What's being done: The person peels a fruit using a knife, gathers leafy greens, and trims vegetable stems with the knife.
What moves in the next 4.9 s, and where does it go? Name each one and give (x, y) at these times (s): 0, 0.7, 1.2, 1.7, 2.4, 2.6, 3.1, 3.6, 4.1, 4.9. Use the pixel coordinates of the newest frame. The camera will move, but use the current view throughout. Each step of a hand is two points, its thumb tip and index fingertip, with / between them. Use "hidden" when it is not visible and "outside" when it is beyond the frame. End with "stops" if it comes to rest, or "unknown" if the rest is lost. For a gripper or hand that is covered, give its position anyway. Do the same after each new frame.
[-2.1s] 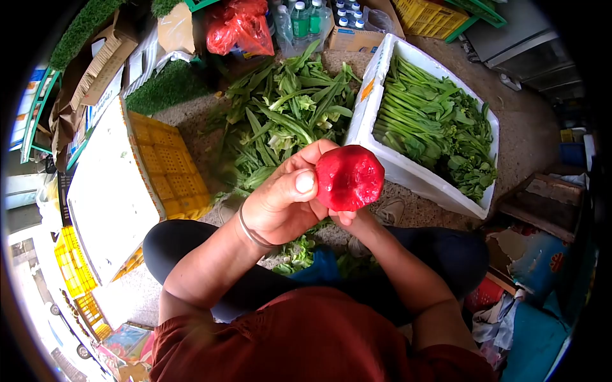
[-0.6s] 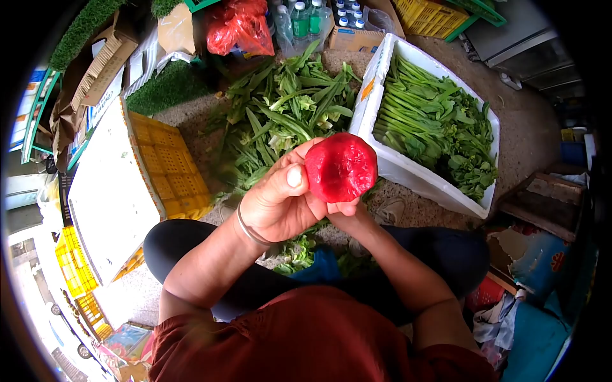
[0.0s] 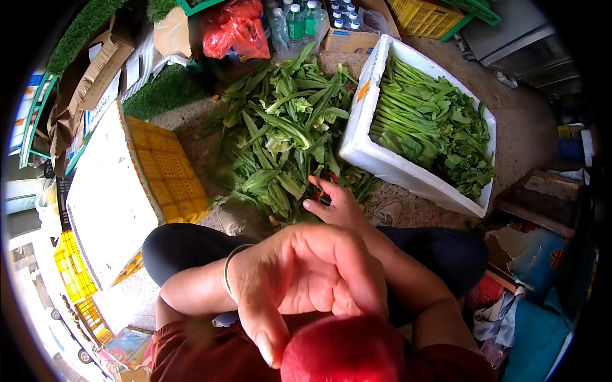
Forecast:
red peeled fruit: (342, 351) hidden hidden hidden (320, 166) (324, 165) (329, 161) (336, 158) (340, 158) (341, 168)
left hand: (239, 360)/(375, 304) outside/(350, 372) outside outside (256, 165)/(334, 147) (270, 159)/(333, 146) (290, 160)/(323, 152) (303, 166)/(333, 140) (309, 166)/(334, 142) (319, 175)/(339, 149)
right hand: (307, 203)/(312, 180) (307, 204)/(312, 179) (306, 205)/(312, 181) (304, 206)/(310, 184) (304, 202)/(307, 187) (303, 204)/(308, 191) (304, 204)/(309, 192) (306, 207)/(309, 189) (305, 208)/(310, 193) (305, 209)/(309, 197)

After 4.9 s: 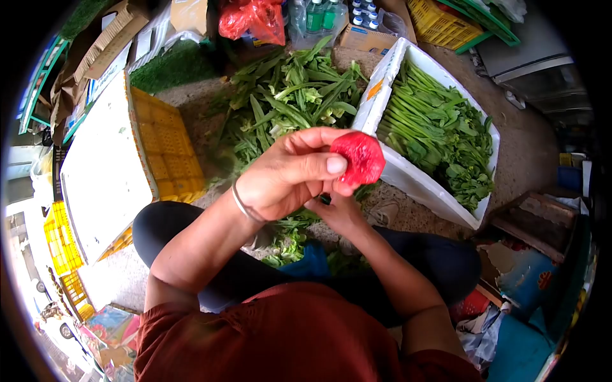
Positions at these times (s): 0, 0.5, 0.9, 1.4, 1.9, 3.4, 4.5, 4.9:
red peeled fruit: (358, 159) (383, 310) (370, 353) (400, 353) hidden (365, 234) (351, 151) (351, 154)
left hand: (335, 161)/(357, 140) (365, 325)/(398, 280) (267, 353)/(360, 334) (366, 367)/(404, 324) outside/(386, 372) (316, 219)/(376, 181) (323, 149)/(349, 120) (325, 152)/(348, 122)
right hand: (306, 199)/(311, 187) (306, 204)/(312, 179) (305, 204)/(308, 180) (305, 208)/(310, 182) (305, 208)/(310, 183) (303, 206)/(308, 187) (304, 211)/(308, 184) (304, 212)/(308, 186)

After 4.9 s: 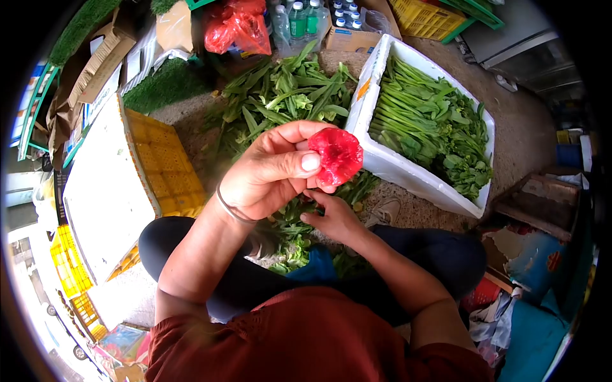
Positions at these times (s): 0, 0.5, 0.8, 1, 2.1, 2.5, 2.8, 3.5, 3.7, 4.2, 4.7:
red peeled fruit: (336, 157) (305, 156) (297, 153) (295, 154) (288, 209) (399, 276) (501, 317) (512, 344) (498, 354) hidden hidden
small green-handled knife: hidden hidden (301, 207) (300, 207) (473, 184) (499, 180) (481, 217) (437, 279) (424, 294) (448, 260) (472, 175)
handful of green leaves: hidden hidden hidden hidden hidden hidden (487, 180) (444, 270) (413, 278) (416, 268) (416, 268)
left hand: (309, 157)/(331, 125) (297, 166)/(317, 123) (288, 162)/(309, 124) (287, 164)/(307, 125) (271, 221)/(300, 166) (402, 285)/(397, 230) (507, 310)/(495, 291) (511, 350)/(509, 337) (490, 361)/(493, 349) outside (298, 234)/(297, 197)
right hand: (303, 217)/(305, 191) (303, 219)/(306, 197) (309, 220)/(309, 211) (309, 221)/(308, 209) (432, 153)/(435, 145) (492, 170)/(489, 182) (479, 168)/(479, 179) (451, 272)/(447, 265) (421, 287)/(415, 289) (442, 256)/(440, 260) (467, 178)/(466, 181)

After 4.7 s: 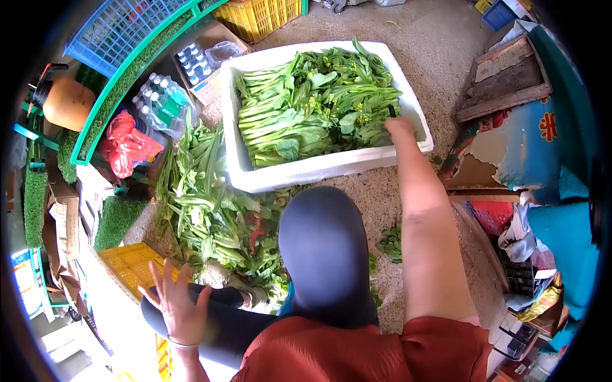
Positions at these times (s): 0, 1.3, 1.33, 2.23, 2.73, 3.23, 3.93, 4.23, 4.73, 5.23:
small green-handled knife: (392, 114) hidden hidden (387, 96) (256, 204) (255, 219) (302, 192) (329, 185) (280, 213) (258, 220)
strip of red fruit peel: (255, 227) (255, 227) (255, 227) (255, 227) (255, 227) (257, 234) (314, 199) (341, 187) (330, 195) (330, 195)
yellow plastic crate: (132, 267) (132, 267) (132, 267) (132, 267) (132, 267) (132, 267) (161, 279) (160, 273) (165, 282) (165, 282)
white flat board: (107, 306) (107, 306) (107, 306) (123, 317) (123, 314) (120, 312) (131, 319) (128, 314) (122, 308) (122, 308)
left hand: (204, 294)/(183, 271) (211, 293)/(197, 273) (199, 298)/(184, 279) (160, 338)/(153, 338) (160, 334)/(145, 333) (162, 331)/(144, 328) (164, 328)/(154, 321) (158, 321)/(149, 315) (182, 257)/(189, 253) (219, 261)/(243, 267)
right hand: (388, 121)/(392, 124) (411, 275)/(418, 262) (411, 273)/(418, 261) (369, 103)/(373, 102) (254, 212)/(260, 207) (253, 223)/(255, 216) (301, 204)/(299, 200) (333, 196)/(334, 190) (273, 228)/(289, 206) (243, 228)/(254, 220)

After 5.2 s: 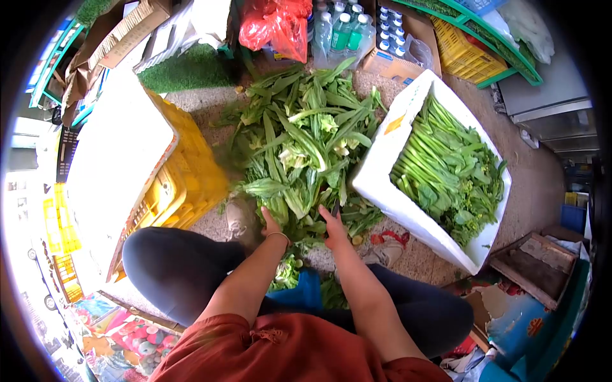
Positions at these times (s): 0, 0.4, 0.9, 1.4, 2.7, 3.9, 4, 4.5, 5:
small green-handled knife: (336, 210) (311, 174) (331, 85) (331, 168) (372, 79) (384, 266) (380, 265) (468, 250) (465, 240)
white foam box of choy sum: (438, 172) (438, 172) (438, 172) (438, 172) (438, 172) (438, 172) (438, 172) (446, 184) (452, 186)
pile of long lettuce leaves: (304, 148) (299, 130) (298, 92) (301, 109) (300, 74) (334, 129) stops
left hand: (262, 207)/(271, 226) (243, 173)/(256, 164) (261, 80)/(253, 87) (248, 109)/(229, 115) (318, 63)/(300, 78) (318, 72)/(322, 78) (321, 71)/(325, 77) (355, 158)/(347, 153) (400, 216)/(415, 198)
right hand: (320, 206)/(327, 204) (295, 168)/(299, 169) (310, 83)/(317, 88) (318, 167)/(327, 166) (359, 53)/(376, 58) (373, 273)/(374, 268) (370, 276)/(370, 270) (456, 245)/(458, 238) (458, 238)/(455, 240)

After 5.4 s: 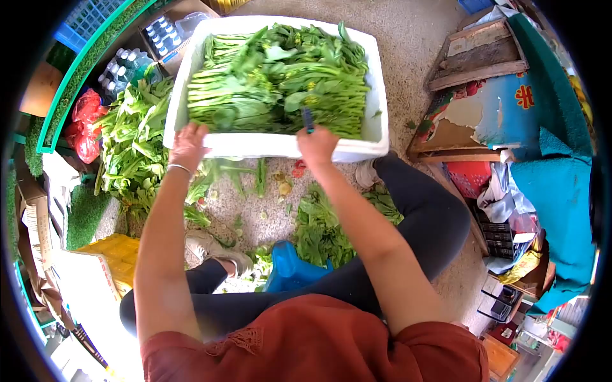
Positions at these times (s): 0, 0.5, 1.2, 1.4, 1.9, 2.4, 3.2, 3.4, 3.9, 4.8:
small green-handled knife: (309, 122) (305, 153) (395, 135) (327, 196) (280, 235) (283, 241) (348, 156) (362, 137) (368, 161) (270, 230)
white foam box of choy sum: (279, 88) (259, 133) stops
choy sum stalk: hidden hidden (314, 96) (237, 200) (239, 247) (236, 258) (226, 232) (222, 233) (215, 226) (221, 243)
choy sum stalk: hidden hidden hidden hidden hidden hidden hidden (330, 138) (314, 180) (238, 248)
left hand: (208, 150)/(204, 128) (168, 190)/(166, 161) (234, 240)/(231, 218) (236, 240)/(232, 225) (240, 231)/(241, 231) (243, 244)/(249, 242) (239, 216)/(240, 212) (233, 214)/(235, 212) (228, 211)/(229, 210) (238, 227)/(239, 228)
right hand: (303, 129)/(304, 138) (294, 160)/(287, 153) (364, 139)/(364, 139) (300, 208)/(298, 204) (267, 219)/(261, 215) (268, 231)/(260, 227) (334, 135)/(335, 142) (345, 138)/(346, 144) (344, 157)/(349, 149) (259, 218)/(254, 223)

